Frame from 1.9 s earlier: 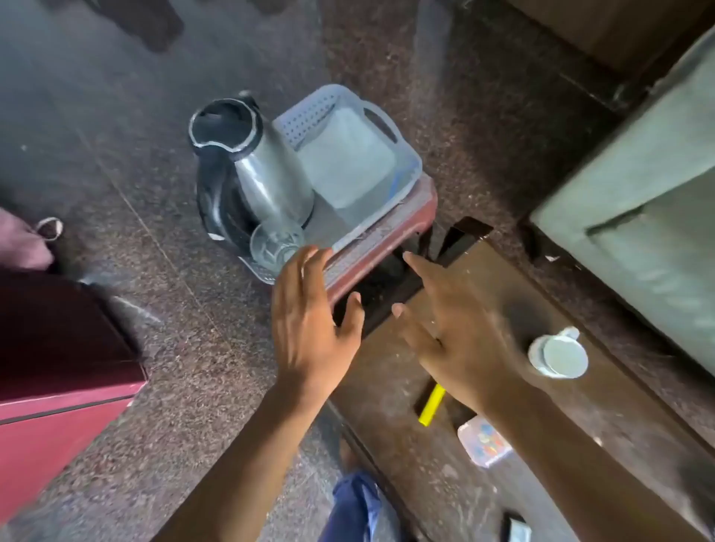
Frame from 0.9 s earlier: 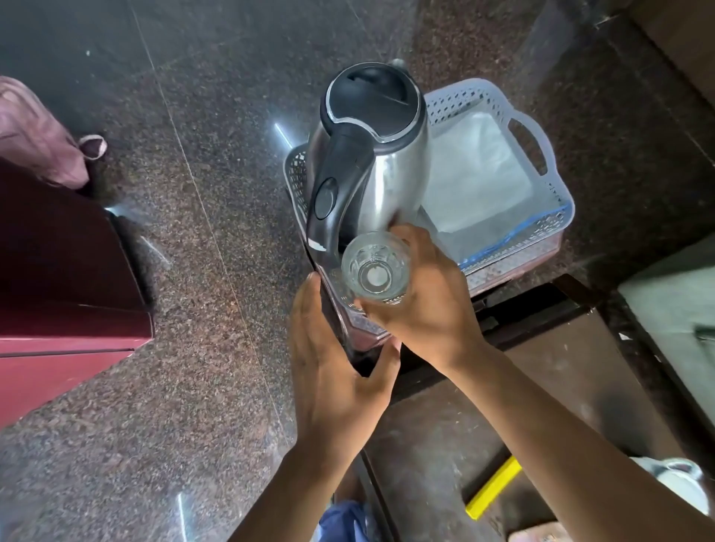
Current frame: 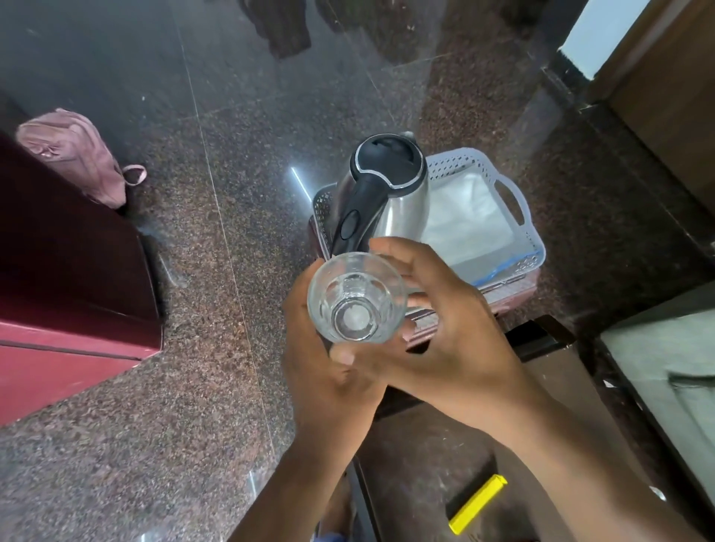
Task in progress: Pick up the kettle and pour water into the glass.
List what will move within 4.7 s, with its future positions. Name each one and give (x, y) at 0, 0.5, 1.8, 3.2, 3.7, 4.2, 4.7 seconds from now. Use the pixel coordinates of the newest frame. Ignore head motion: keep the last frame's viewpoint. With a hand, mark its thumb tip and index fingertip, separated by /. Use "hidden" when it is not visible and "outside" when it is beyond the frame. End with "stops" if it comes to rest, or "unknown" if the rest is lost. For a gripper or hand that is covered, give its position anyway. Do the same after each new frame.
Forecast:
clear drinking glass: (356, 301) (271, 286) (304, 185) outside outside outside outside
steel kettle with black handle: (382, 196) (383, 197) (446, 164) outside outside outside outside
left hand: (394, 319)/(327, 270) (318, 304)/(243, 260) (350, 204)/(286, 151) outside outside outside outside
right hand: (344, 346)/(369, 254) (362, 194)/(342, 240) (478, 167)/(442, 251) unknown

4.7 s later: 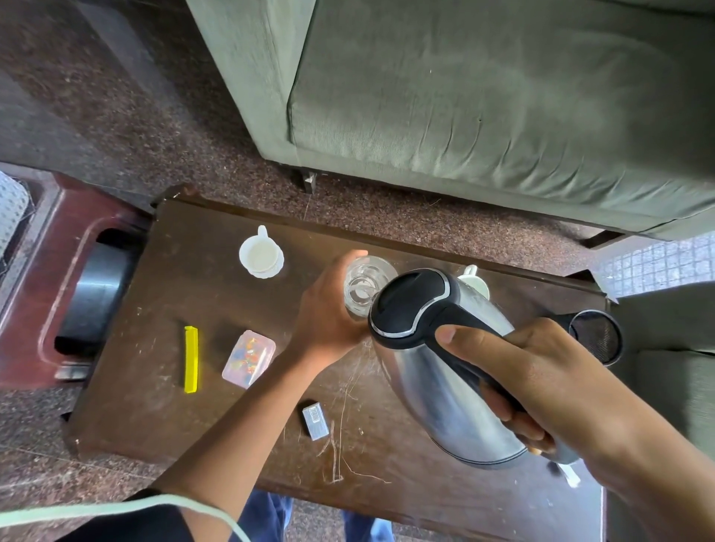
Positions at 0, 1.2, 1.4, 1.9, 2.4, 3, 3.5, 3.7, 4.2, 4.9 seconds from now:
clear drinking glass: (366, 286) (368, 289) (370, 290) (371, 292) (370, 296) (373, 297) (376, 298) (375, 298) (375, 296) (365, 280)
steel kettle with black handle: (447, 360) (458, 361) (463, 366) (470, 369) (479, 376) (482, 379) (485, 383) (485, 383) (481, 379) (469, 345)
left hand: (385, 310)/(366, 258) (394, 315)/(368, 258) (398, 317)/(370, 258) (397, 321)/(373, 262) (398, 323)/(374, 268) (404, 326)/(377, 268) (404, 327)/(379, 269) (403, 323)/(378, 269) (400, 323)/(377, 266) (393, 300)/(364, 251)
right hand: (439, 344)/(519, 421) (444, 333)/(510, 405) (445, 333)/(512, 406) (447, 334)/(513, 412) (452, 335)/(516, 417) (457, 338)/(518, 408) (459, 342)/(525, 419) (458, 344)/(523, 418) (454, 338)/(516, 409) (499, 351)/(542, 431)

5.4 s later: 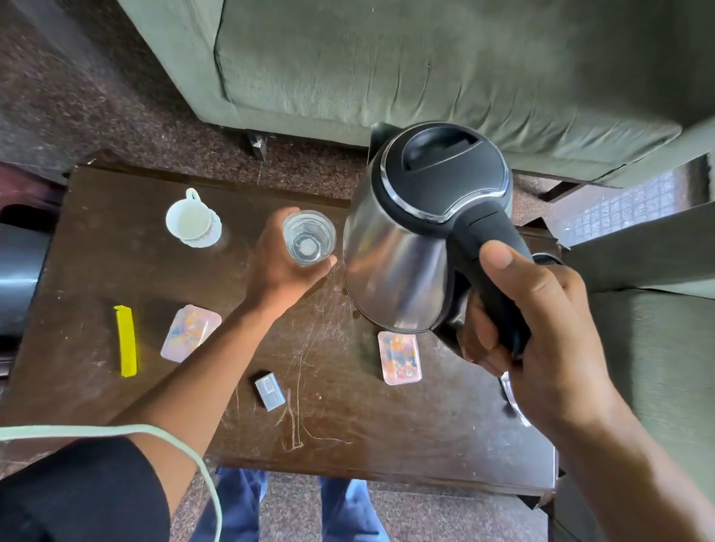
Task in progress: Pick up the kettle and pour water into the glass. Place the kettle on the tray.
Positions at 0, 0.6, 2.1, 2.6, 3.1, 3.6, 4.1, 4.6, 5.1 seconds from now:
steel kettle with black handle: (425, 229) (414, 215) outside outside outside outside outside outside outside
left hand: (341, 258)/(297, 212) (340, 255)/(297, 209) outside outside outside outside outside outside outside
right hand: (476, 257)/(493, 348) (468, 232)/(475, 339) outside outside outside outside outside outside outside

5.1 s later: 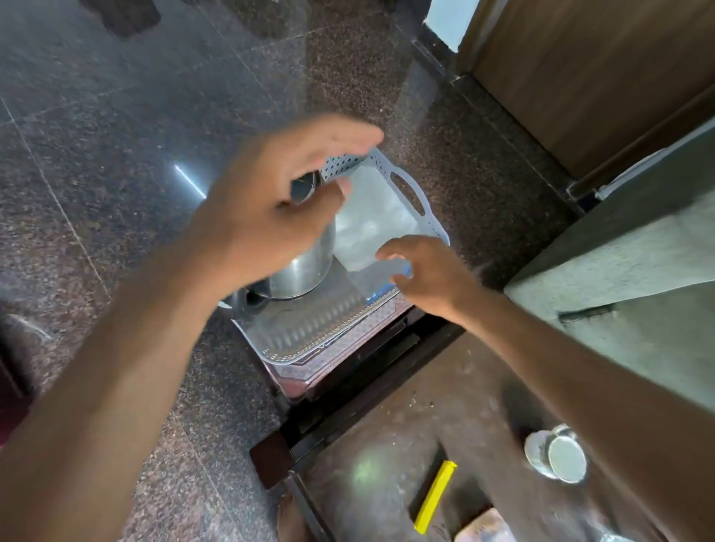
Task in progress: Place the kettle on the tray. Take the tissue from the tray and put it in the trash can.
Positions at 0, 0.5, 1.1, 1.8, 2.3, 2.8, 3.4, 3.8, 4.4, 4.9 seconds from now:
clear zip bag with blue seal: (374, 224) (370, 223) (386, 202) (381, 222) (377, 221) (409, 212) (618, 270) outside outside outside
white folded tissues: (369, 217) (369, 217) (380, 199) (374, 214) (371, 215) (400, 208) (599, 258) outside outside outside
left hand: (341, 189)/(374, 143) (388, 299)/(389, 264) (401, 263)/(375, 213) (406, 300)/(377, 249) (391, 294)/(354, 258) (410, 286)/(376, 241) (584, 307)/(553, 288) outside outside outside
right hand: (394, 274)/(379, 253) (425, 246)/(413, 243) (446, 226)/(438, 228) (441, 234)/(444, 230) (444, 231)/(444, 231) (480, 209)/(472, 202) (699, 242)/(698, 238) outside outside outside

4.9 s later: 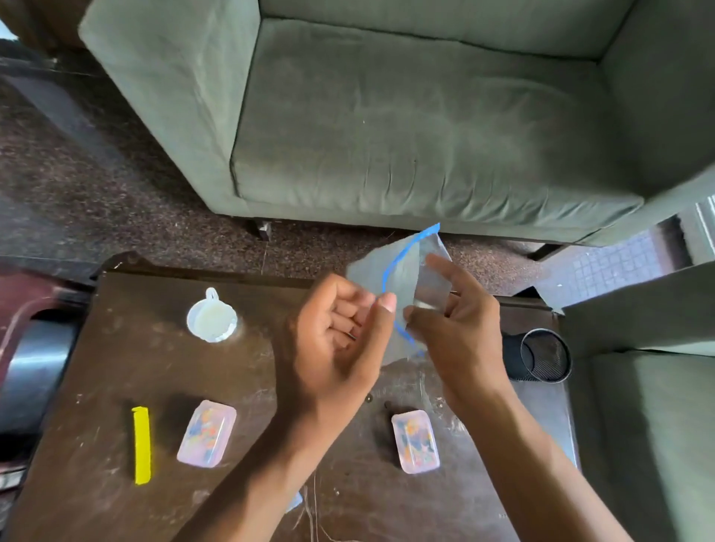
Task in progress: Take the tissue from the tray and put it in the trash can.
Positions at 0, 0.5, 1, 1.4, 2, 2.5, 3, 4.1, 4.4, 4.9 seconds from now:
clear zip bag with blue seal: (398, 291) (396, 300) (415, 310) (429, 322) (416, 306) (436, 312) (445, 315) (456, 318) (443, 308) (312, 294)
white folded tissues: (391, 295) (382, 306) (393, 309) (410, 319) (538, 315) (619, 363) (575, 359) (536, 354) (545, 356) (545, 356)
left hand: (382, 294)/(366, 310) (327, 293)/(352, 298) (338, 291)/(353, 294) (354, 300)/(369, 290) (349, 306)/(363, 298) (359, 309)/(378, 301) (370, 313)/(388, 303) (374, 312)/(394, 303) (358, 301)/(376, 294) (228, 286)/(233, 268)
right hand: (410, 317)/(424, 261) (425, 314)/(427, 254) (411, 312)/(418, 306) (449, 323)/(462, 309) (588, 334)/(583, 311) (697, 400)/(683, 352) (639, 371)/(621, 347) (582, 353)/(548, 318) (548, 261)/(507, 279) (361, 292)/(354, 284)

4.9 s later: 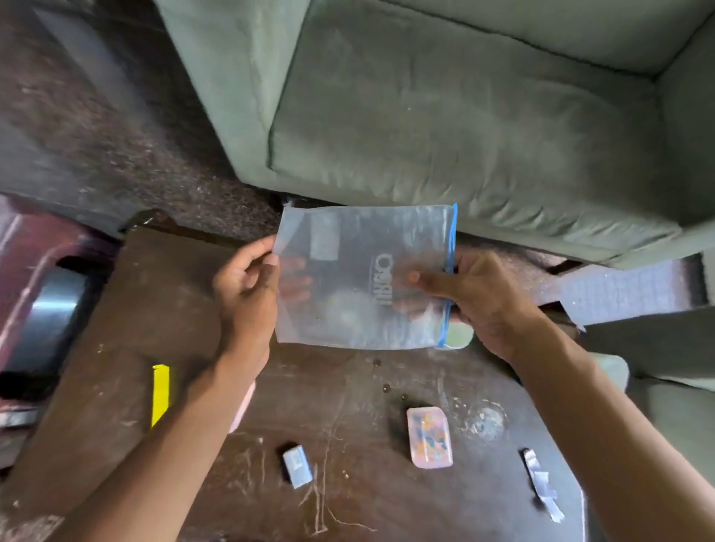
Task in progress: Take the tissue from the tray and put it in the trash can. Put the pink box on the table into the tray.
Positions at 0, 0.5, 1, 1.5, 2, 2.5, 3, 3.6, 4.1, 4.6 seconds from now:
clear zip bag with blue seal: (364, 276) (95, 235) outside outside outside outside outside outside hidden hidden
left hand: (271, 257)/(279, 239) outside outside outside outside outside outside (13, 332)/(19, 293) (252, 372)/(261, 338) (350, 392)/(354, 360)
right hand: (409, 281)/(403, 273) (190, 244)/(170, 229) outside outside outside outside outside (83, 280)/(73, 264) (340, 417)/(352, 383) (407, 433)/(431, 406)

